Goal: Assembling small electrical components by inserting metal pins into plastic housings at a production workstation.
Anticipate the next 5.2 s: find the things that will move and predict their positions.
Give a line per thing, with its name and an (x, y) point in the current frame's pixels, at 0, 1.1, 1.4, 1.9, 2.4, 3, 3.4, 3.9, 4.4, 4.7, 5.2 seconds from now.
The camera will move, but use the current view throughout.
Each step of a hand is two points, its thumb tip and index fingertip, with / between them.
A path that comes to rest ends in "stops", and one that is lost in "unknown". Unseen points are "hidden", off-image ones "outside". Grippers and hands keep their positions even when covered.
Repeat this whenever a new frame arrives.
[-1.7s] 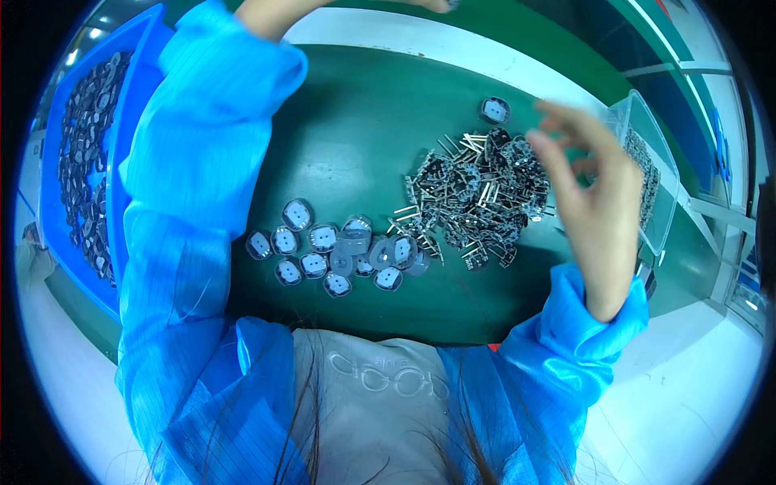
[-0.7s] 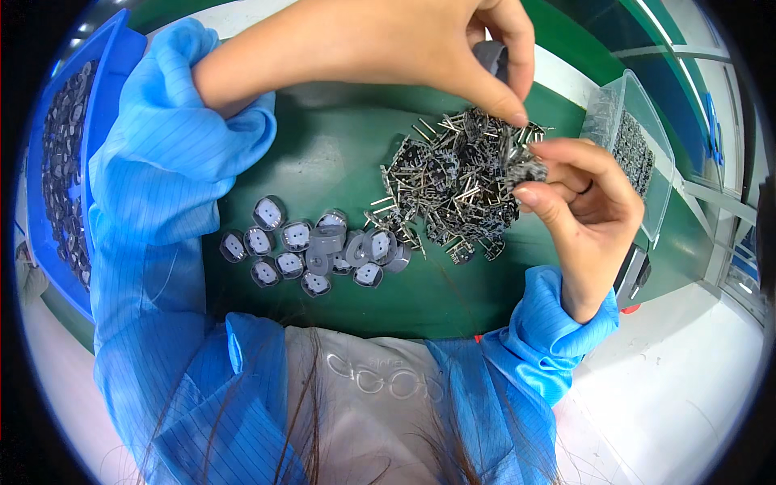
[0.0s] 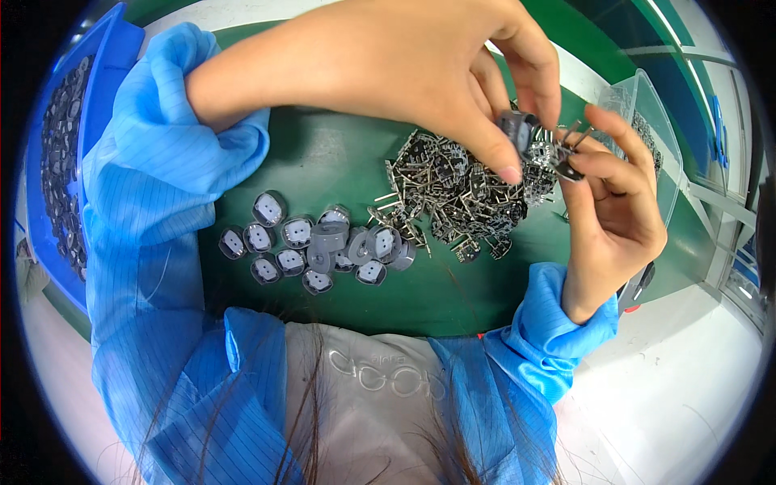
gray plastic housing: (517, 133) (519, 142) (532, 155) (530, 165) (507, 23) hidden hidden hidden hidden hidden hidden
small circuit board with metal pins: (565, 155) (529, 151) (543, 164) (545, 175) (522, 23) hidden hidden hidden hidden hidden hidden
gray plastic housing: hidden hidden hidden hidden hidden hidden (331, 121) (331, 121) (331, 121) (388, 48) (490, 114)
small circuit board with metal pins: hidden hidden hidden hidden (478, 54) (481, 55) (444, 119) (508, 131) (578, 152) (541, 138) (500, 138)
gray plastic housing: hidden hidden hidden hidden hidden hidden (327, 136) (326, 120) (326, 102) (326, 102) hidden
left hand: (503, 187)/(531, 133) (507, 181)/(534, 141) (530, 194)/(549, 155) (509, 192)/(554, 175) (485, 29)/(522, 7) (349, 320)/(429, 248) (358, 276)/(405, 252) (391, 143)/(430, 115) (305, 91)/(363, 92) (370, 58)/(411, 40) (456, 137)/(491, 92)
right hand: (551, 168)/(574, 133) (544, 146)/(557, 136) (540, 156)/(533, 101) (525, 178)/(510, 131) (542, 109)/(546, 73) (483, 58)/(472, 40) (470, 129)/(453, 107) (509, 153)/(490, 129) (555, 134)/(568, 111) (533, 146)/(544, 115) (505, 125)/(521, 113)

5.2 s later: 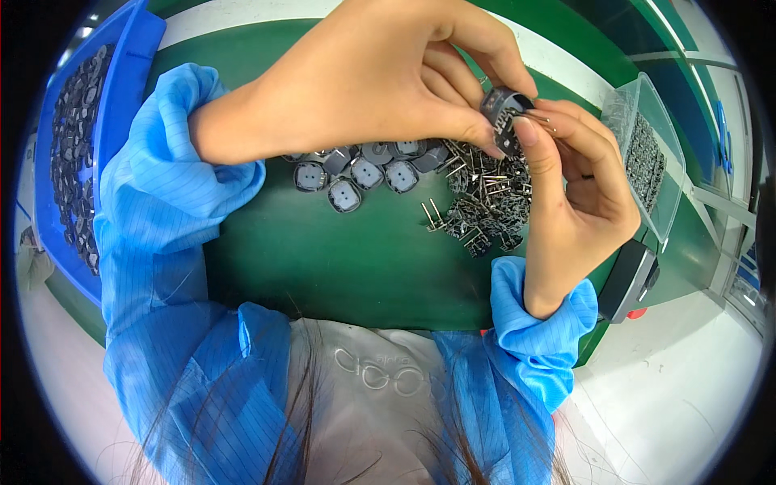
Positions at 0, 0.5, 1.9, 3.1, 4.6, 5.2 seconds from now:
gray plastic housing: (503, 109) (495, 132) (483, 152) hidden hidden hidden
small circuit board with metal pins: (512, 131) (508, 139) (501, 161) hidden hidden hidden
gray plastic housing: hidden hidden hidden (361, 119) (448, 105) (475, 152)
small circuit board with metal pins: hidden hidden hidden (582, 206) (529, 193) (486, 162)
left hand: (470, 131)/(503, 92) (470, 167)/(508, 114) (467, 176)/(503, 134) (352, 143)/(373, 111) (471, 146)/(471, 107) (448, 172)/(478, 133)
right hand: (515, 122)/(530, 111) (516, 130)/(530, 121) (487, 156)/(469, 115) (579, 199)/(581, 189) (541, 171)/(554, 154) (500, 158)/(516, 147)

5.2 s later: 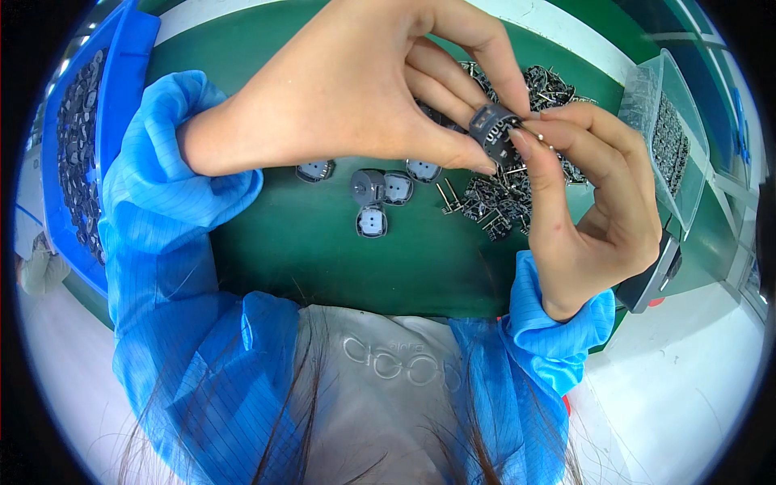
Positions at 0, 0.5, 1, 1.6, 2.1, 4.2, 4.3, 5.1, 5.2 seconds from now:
gray plastic housing: (492, 127) (474, 143) hidden hidden hidden hidden hidden hidden hidden
small circuit board with metal pins: (506, 138) (491, 151) hidden hidden hidden hidden hidden hidden hidden
gray plastic housing: (383, 132) (383, 132) (383, 132) (391, 120) (437, 95) hidden hidden hidden hidden
small circuit board with metal pins: hidden hidden hidden (516, 112) (531, 113) (495, 144) (492, 149) (495, 141) (497, 137)
gray plastic housing: (423, 167) (423, 167) (423, 167) (423, 167) (423, 167) (448, 160) (454, 154) (476, 138) (481, 130)
left hand: (463, 150)/(495, 106) (472, 164)/(494, 135) outside (388, 148)/(378, 93) (434, 141)/(452, 94) (419, 191)/(446, 138) (430, 197)/(456, 125) (451, 155)/(486, 115) (454, 140)/(491, 109)
right hand: (520, 134)/(538, 121) (486, 145)/(479, 97) (501, 121)/(499, 81) (534, 116)/(538, 106) (537, 137)/(549, 110) (506, 133)/(515, 115) (500, 137)/(510, 119) (498, 141)/(515, 114) (497, 134)/(520, 91)

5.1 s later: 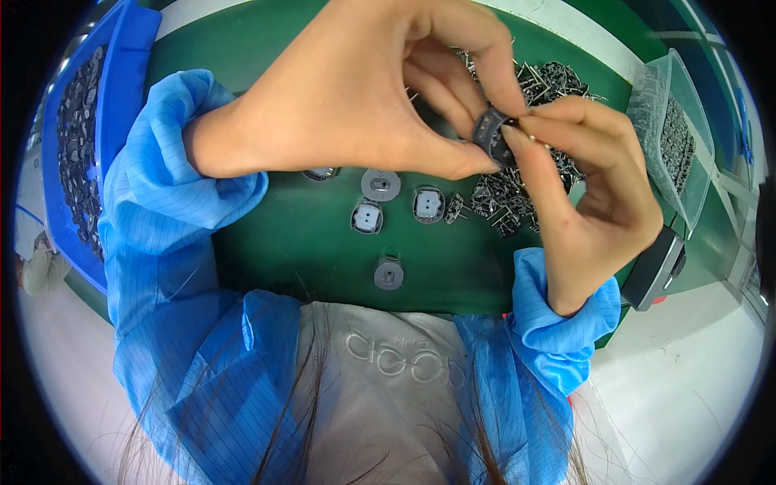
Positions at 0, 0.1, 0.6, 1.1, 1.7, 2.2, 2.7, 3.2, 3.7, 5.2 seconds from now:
gray plastic housing: hidden hidden (474, 102) (474, 102) (474, 102) (474, 102) (474, 102) (474, 102) hidden (505, 46)
small circuit board with metal pins: (509, 138) (513, 134) (491, 27) hidden hidden hidden hidden hidden hidden hidden
gray plastic housing: (492, 135) (498, 126) (475, 25) hidden hidden hidden hidden hidden hidden hidden
gray plastic housing: (390, 112) (390, 112) (390, 112) (390, 112) (450, 105) (488, 112) (477, 116) hidden hidden hidden
small circuit board with metal pins: hidden hidden hidden hidden (515, 113) (506, 122) (493, 124) hidden hidden hidden
left hand: (468, 152)/(502, 111) (471, 136)/(509, 107) (457, 25)/(503, 1) (394, 6)/outside (434, 149)/(455, 92) (475, 161)/(489, 96) (509, 111)/(536, 69) outside (462, 122)/(494, 107) (487, 73)/(530, 49)
right hand: (512, 138)/(531, 112) (512, 131)/(535, 89) (512, 101)/(522, 64) (467, 104)/(451, 73) (518, 119)/(506, 86) (513, 119)/(533, 92) (499, 117)/(490, 84) (533, 94)/(537, 64) (567, 101)/(562, 85) (588, 110)/(577, 80)

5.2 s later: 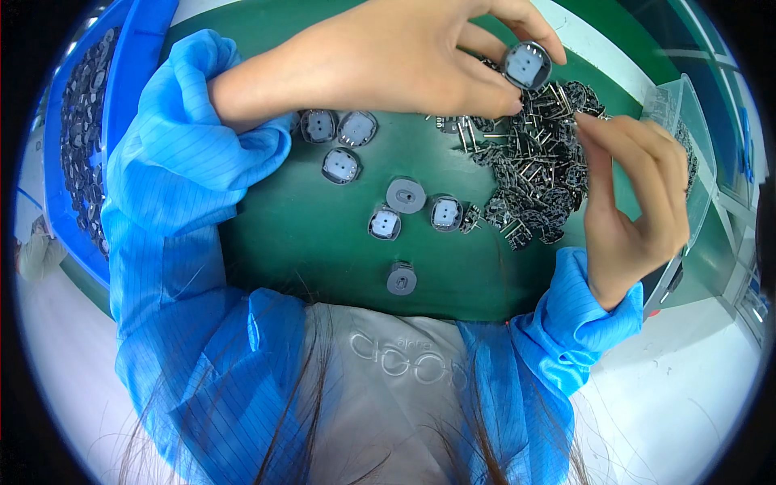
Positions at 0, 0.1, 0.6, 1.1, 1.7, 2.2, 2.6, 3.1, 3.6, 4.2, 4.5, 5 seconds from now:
gray plastic housing: (527, 65) (509, 76) (511, 116) (515, 119) (509, 137) hidden hidden hidden hidden hidden hidden hidden
small circuit board with metal pins: hidden (624, 131) (546, 145) (527, 128) (526, 146) hidden hidden hidden hidden hidden hidden hidden
gray plastic housing: (446, 213) (446, 213) (446, 213) (446, 213) (446, 213) (446, 213) (446, 213) (460, 165) (480, 83) (509, 121) (502, 127) (504, 135)
small circuit board with metal pins: hidden hidden hidden hidden hidden hidden hidden (578, 137) (571, 140) (520, 139) (513, 138) (522, 143)
left hand: (509, 91)/(549, 69) (503, 102)/(555, 66) (498, 159)/(513, 95) (504, 144)/(518, 93) (527, 142)/(546, 113) outside (447, 4)/outside (456, 198)/(513, 167) (515, 158)/(534, 129) (491, 161)/(513, 101) (495, 169)/(509, 105) (480, 133)/(495, 99)
right hand: (599, 130)/(593, 102) (615, 124)/(614, 95) (549, 152)/(557, 123) (551, 128)/(562, 110) (514, 146)/(500, 95) (576, 99)/(581, 68) (543, 124)/(556, 113) (588, 128)/(606, 113) (565, 145)/(589, 118) (529, 135)/(546, 110) (530, 132)/(555, 119) (523, 139)/(552, 87)

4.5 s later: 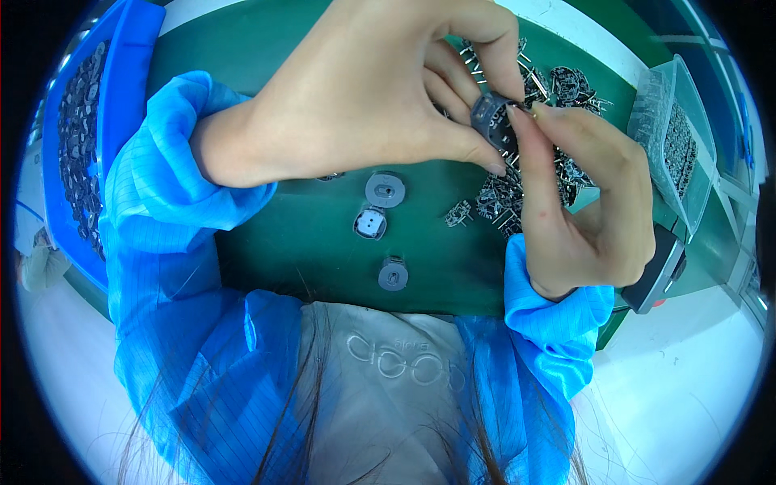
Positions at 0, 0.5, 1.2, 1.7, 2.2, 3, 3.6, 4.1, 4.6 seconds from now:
gray plastic housing: (384, 189) (384, 189) (384, 189) (432, 144) (492, 90) (514, 122) (510, 126) (495, 22) hidden
small circuit board with metal pins: (457, 213) (457, 213) (457, 213) (541, 151) (574, 123) (529, 132) (527, 135) (509, 24) hidden
left hand: (486, 162)/(498, 95) (470, 125)/(484, 88) outside (354, 177)/(409, 190) (517, 117)/(552, 73) (486, 153)/(528, 98) (505, 148)/(531, 97) (477, 39)/(531, 2) (311, 39)/(370, 8)
right hand: (523, 122)/(547, 107) (515, 129)/(544, 75) (488, 223)/(482, 179) (540, 145)/(529, 114) (562, 129)/(578, 102) (535, 122)/(553, 105) (520, 125)/(519, 96) (538, 105)/(547, 66) (531, 85)/(530, 69)

